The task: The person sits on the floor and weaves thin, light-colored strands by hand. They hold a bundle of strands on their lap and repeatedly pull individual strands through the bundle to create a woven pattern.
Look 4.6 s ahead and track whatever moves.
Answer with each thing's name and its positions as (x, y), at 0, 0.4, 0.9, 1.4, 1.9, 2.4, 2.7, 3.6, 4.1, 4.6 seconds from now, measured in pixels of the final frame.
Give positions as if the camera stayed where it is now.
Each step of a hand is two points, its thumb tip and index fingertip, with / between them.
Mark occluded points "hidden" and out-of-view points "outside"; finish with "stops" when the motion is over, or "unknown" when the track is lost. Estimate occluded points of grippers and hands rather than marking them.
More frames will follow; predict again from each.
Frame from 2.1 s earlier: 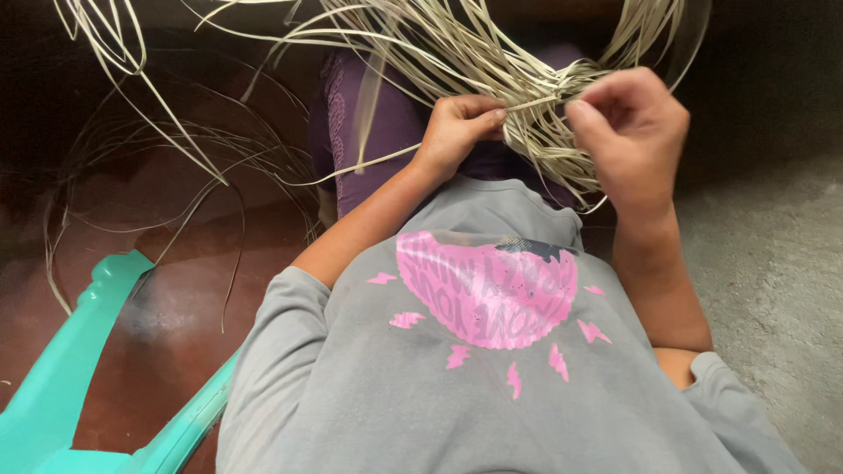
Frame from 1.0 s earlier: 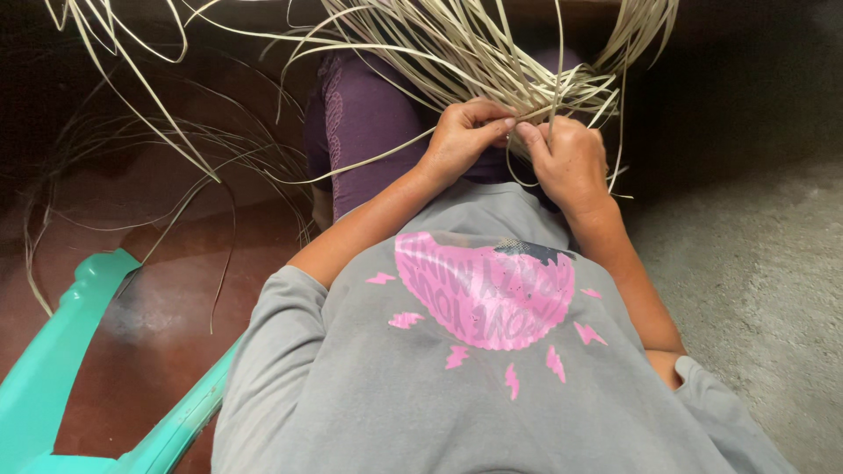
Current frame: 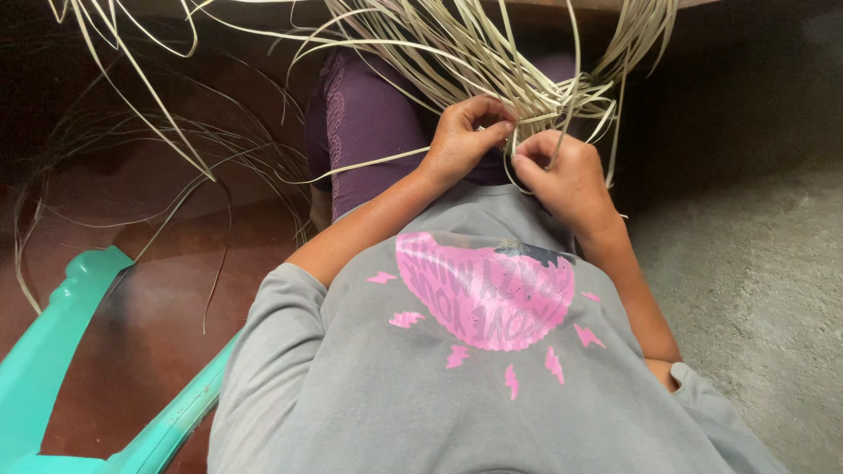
right hand: (515, 157)/(519, 153) (514, 170)/(516, 145) (516, 122)/(522, 113) (511, 174)/(511, 169) (527, 149)/(528, 167) (522, 144)/(524, 136) (551, 113)/(570, 121) (512, 174)/(513, 171) (538, 154)/(541, 154) (549, 148)/(530, 145)

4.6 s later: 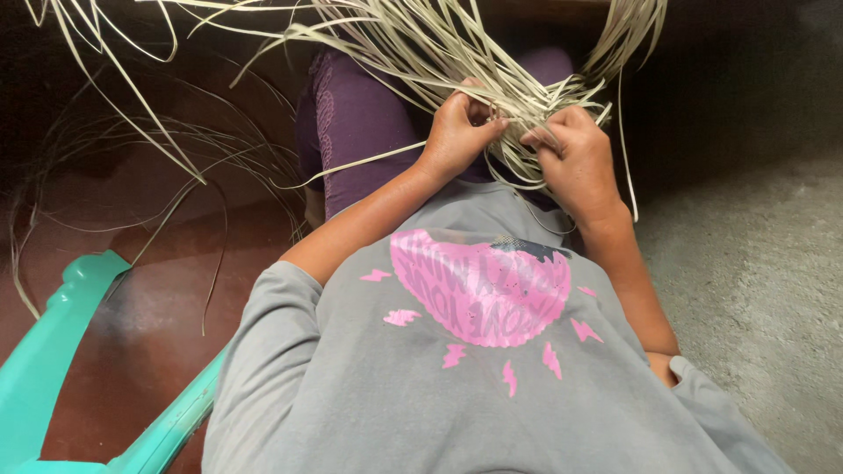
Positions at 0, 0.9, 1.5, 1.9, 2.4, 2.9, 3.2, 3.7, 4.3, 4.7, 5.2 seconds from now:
left hand: (505, 122)/(495, 104) (513, 127)/(511, 119) (503, 126)/(508, 120) (497, 133)/(501, 131) (503, 129)/(500, 116) (507, 128)/(499, 117) (509, 125)/(507, 119) (511, 135)/(516, 121) (504, 133)/(515, 123) (503, 126)/(495, 111) (511, 133)/(505, 126)
right hand: (543, 144)/(524, 141) (513, 146)/(517, 143) (509, 119)/(511, 106) (518, 118)/(508, 113) (507, 167)/(510, 160) (518, 150)/(517, 150) (520, 143)/(528, 148) (515, 147)/(518, 161) (515, 138)/(526, 114) (503, 176)/(510, 166) (537, 139)/(550, 131)

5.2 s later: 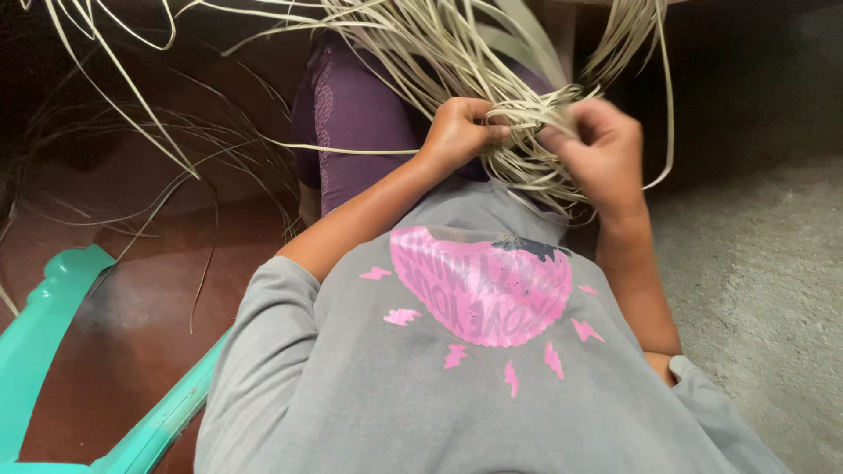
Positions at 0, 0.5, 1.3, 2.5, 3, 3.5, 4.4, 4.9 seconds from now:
right hand: (537, 139)/(550, 131) (521, 151)/(532, 151) (530, 111)/(540, 112) (517, 159)/(529, 160) (513, 153)/(532, 157) (536, 112)/(538, 108) (535, 143)/(549, 130) (531, 148)/(543, 155)

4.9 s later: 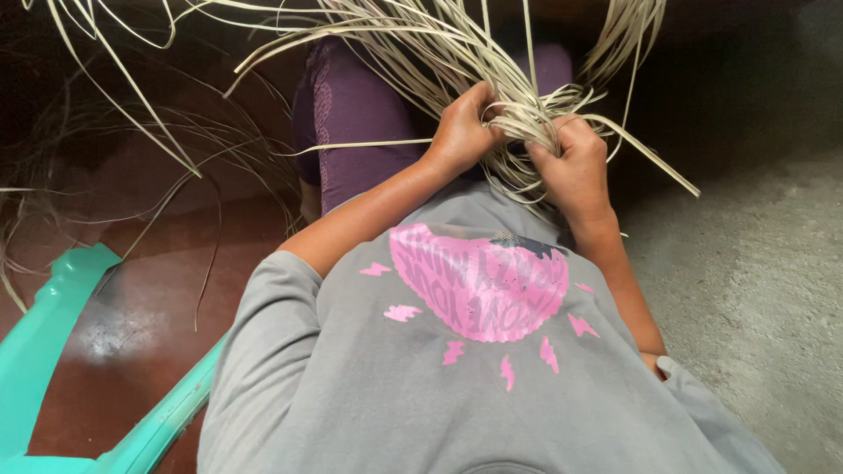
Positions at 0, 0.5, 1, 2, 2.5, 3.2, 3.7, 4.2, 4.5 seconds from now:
left hand: (503, 128)/(494, 116) (503, 135)/(512, 104) (506, 134)/(510, 113) (508, 123)/(510, 118) (497, 121)/(498, 116) (501, 139)/(506, 121) stops
right hand: (531, 145)/(543, 152) (522, 146)/(545, 165) (543, 140)/(540, 139) (540, 119)/(545, 109) (520, 156)/(532, 160) (527, 148)/(539, 146) (523, 140)/(533, 137) (519, 151)/(531, 151) (537, 139)/(545, 148)

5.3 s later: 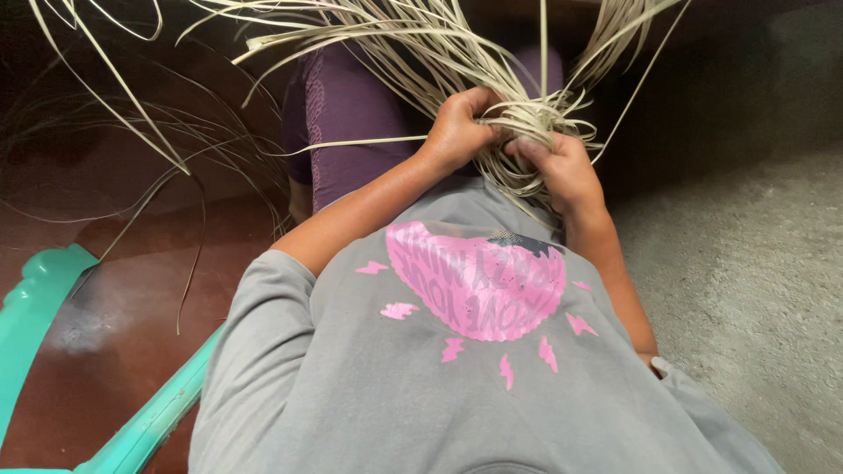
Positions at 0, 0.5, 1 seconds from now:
right hand: (514, 146)/(513, 148) (524, 141)/(540, 121) (512, 150)/(526, 146)

